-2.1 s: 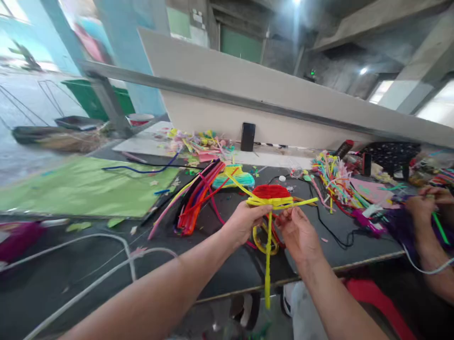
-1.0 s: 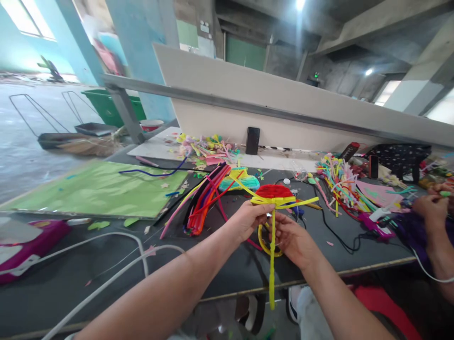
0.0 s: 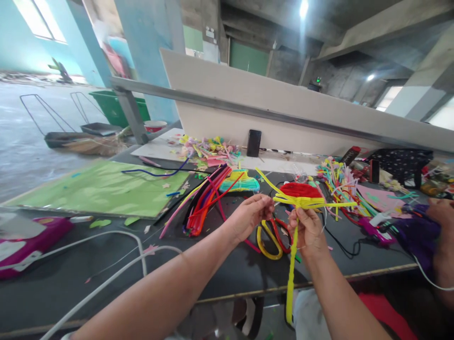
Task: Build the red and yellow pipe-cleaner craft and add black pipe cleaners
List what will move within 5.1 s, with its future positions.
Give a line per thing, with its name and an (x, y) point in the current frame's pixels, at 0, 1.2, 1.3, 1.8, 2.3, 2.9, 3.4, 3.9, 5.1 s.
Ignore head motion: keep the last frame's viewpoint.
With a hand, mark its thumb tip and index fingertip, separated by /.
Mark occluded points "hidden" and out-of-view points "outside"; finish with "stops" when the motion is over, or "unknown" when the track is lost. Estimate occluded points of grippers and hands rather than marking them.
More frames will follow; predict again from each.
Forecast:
left hand: (269, 199)/(272, 204) (271, 200)/(269, 206) (270, 200)/(269, 200) (269, 200)/(269, 203) (272, 204)/(270, 210) (267, 199)/(270, 200) (265, 202)/(262, 206) (265, 204)/(261, 209) (270, 209)/(267, 206)
right hand: (298, 210)/(297, 213) (295, 210)/(297, 214) (298, 209)/(300, 214) (299, 211)/(303, 214) (300, 209)/(303, 213) (305, 205)/(304, 212) (308, 205)/(308, 211) (304, 207)/(304, 212) (299, 212)/(300, 219)

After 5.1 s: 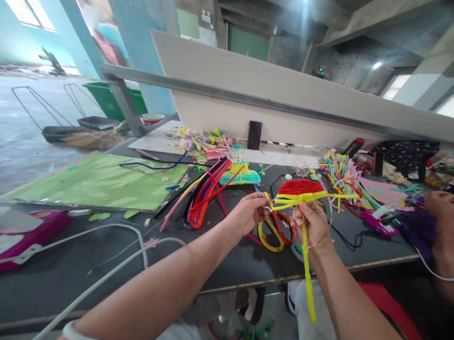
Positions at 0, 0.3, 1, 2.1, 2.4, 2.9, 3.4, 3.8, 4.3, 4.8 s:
left hand: (272, 202)/(268, 199) (278, 212)/(279, 208) (281, 210)/(286, 211) (271, 203)/(274, 202) (272, 206)/(273, 205) (276, 203)/(269, 205) (275, 204)/(269, 202) (275, 205)/(269, 202) (274, 203)/(270, 201) (274, 201)/(270, 200)
right hand: (302, 204)/(303, 212) (298, 205)/(298, 211) (297, 203)/(297, 204) (292, 205)/(291, 207) (293, 205)/(294, 208) (292, 205)/(292, 208) (291, 204)/(291, 208) (292, 204)/(290, 207) (296, 205)/(295, 204) (295, 208)/(295, 207)

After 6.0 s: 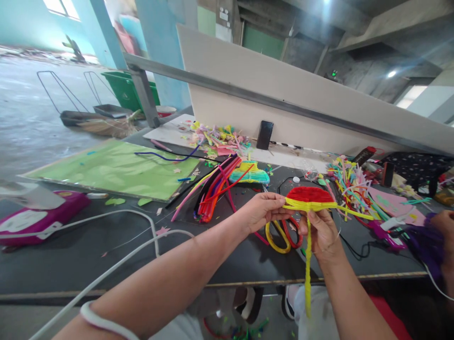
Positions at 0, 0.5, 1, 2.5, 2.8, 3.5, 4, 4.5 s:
red and yellow pipe-cleaner craft: (309, 203) (308, 203) (309, 203) (290, 200) (291, 200) (292, 201) (292, 204) (288, 204)
left hand: (288, 201)/(287, 202) (292, 204)/(286, 205) (289, 199)/(285, 204) (293, 206)/(289, 214) (294, 206)/(290, 213) (296, 208)/(294, 215) (295, 211)/(293, 218) (295, 210)/(291, 215)
right hand: (309, 212)/(307, 205) (307, 212)/(306, 211) (308, 212)/(307, 210) (290, 210)/(288, 206) (293, 213)/(293, 205) (319, 214)/(318, 208) (321, 209)/(317, 206) (316, 212)/(314, 208)

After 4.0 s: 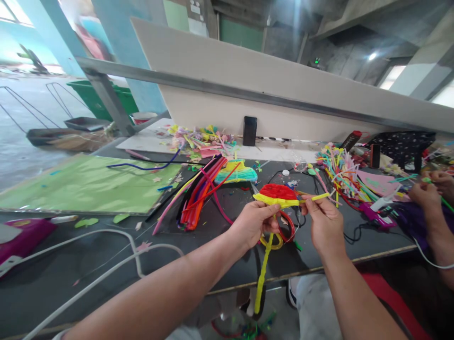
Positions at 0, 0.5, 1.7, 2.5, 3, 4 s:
right hand: (306, 200)/(303, 197) (302, 204)/(300, 200) (291, 208)/(289, 208) (294, 205)/(288, 207) (289, 206)/(286, 206) (295, 203)/(294, 214)

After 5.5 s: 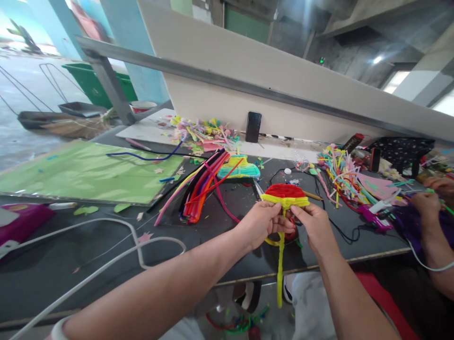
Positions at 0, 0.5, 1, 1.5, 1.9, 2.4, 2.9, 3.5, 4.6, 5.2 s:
red and yellow pipe-cleaner craft: (285, 199) (284, 199) (285, 194) (303, 182) (306, 183) (286, 190) (292, 192) (289, 195) (292, 235) (297, 248)
left hand: (286, 204)/(290, 212) (289, 210)/(292, 214) (287, 204)/(288, 199) (309, 202)/(308, 192) (272, 169)/(273, 164) (275, 191)/(279, 189) (275, 190)/(280, 194) (277, 198)/(278, 200) (284, 230)/(274, 232) (287, 233)/(279, 235)
right hand: (292, 206)/(289, 208) (294, 206)/(290, 200) (292, 211)/(288, 206) (300, 190)/(299, 187) (308, 192)/(305, 196) (288, 199)/(284, 198) (295, 201)/(295, 201) (304, 200)/(299, 194) (289, 241)/(283, 233) (300, 227)/(293, 239)

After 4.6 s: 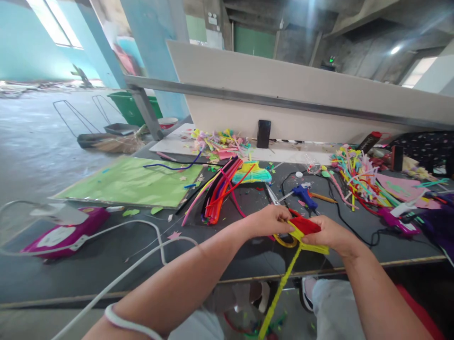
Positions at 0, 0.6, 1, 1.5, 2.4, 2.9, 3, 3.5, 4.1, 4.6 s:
red and yellow pipe-cleaner craft: (304, 235) (308, 248) (310, 254) (314, 255) (317, 249) (314, 249) (313, 248) (314, 248) (317, 243) (316, 245)
left hand: (295, 230)/(286, 232) (297, 233)/(290, 235) (301, 237)/(295, 240) (299, 240)/(298, 239) (304, 229)/(299, 233) (302, 227)/(297, 232) (302, 227)/(297, 233) (303, 226)/(299, 232) (308, 239)/(306, 241) (304, 238)/(304, 242)
right hand: (301, 241)/(295, 234) (310, 227)/(305, 239) (302, 249)/(304, 247) (305, 251)/(305, 247) (306, 243)/(304, 241) (303, 240)/(303, 239) (302, 240)/(302, 238) (302, 239)/(302, 238) (307, 233)/(303, 231) (306, 232)/(302, 229)

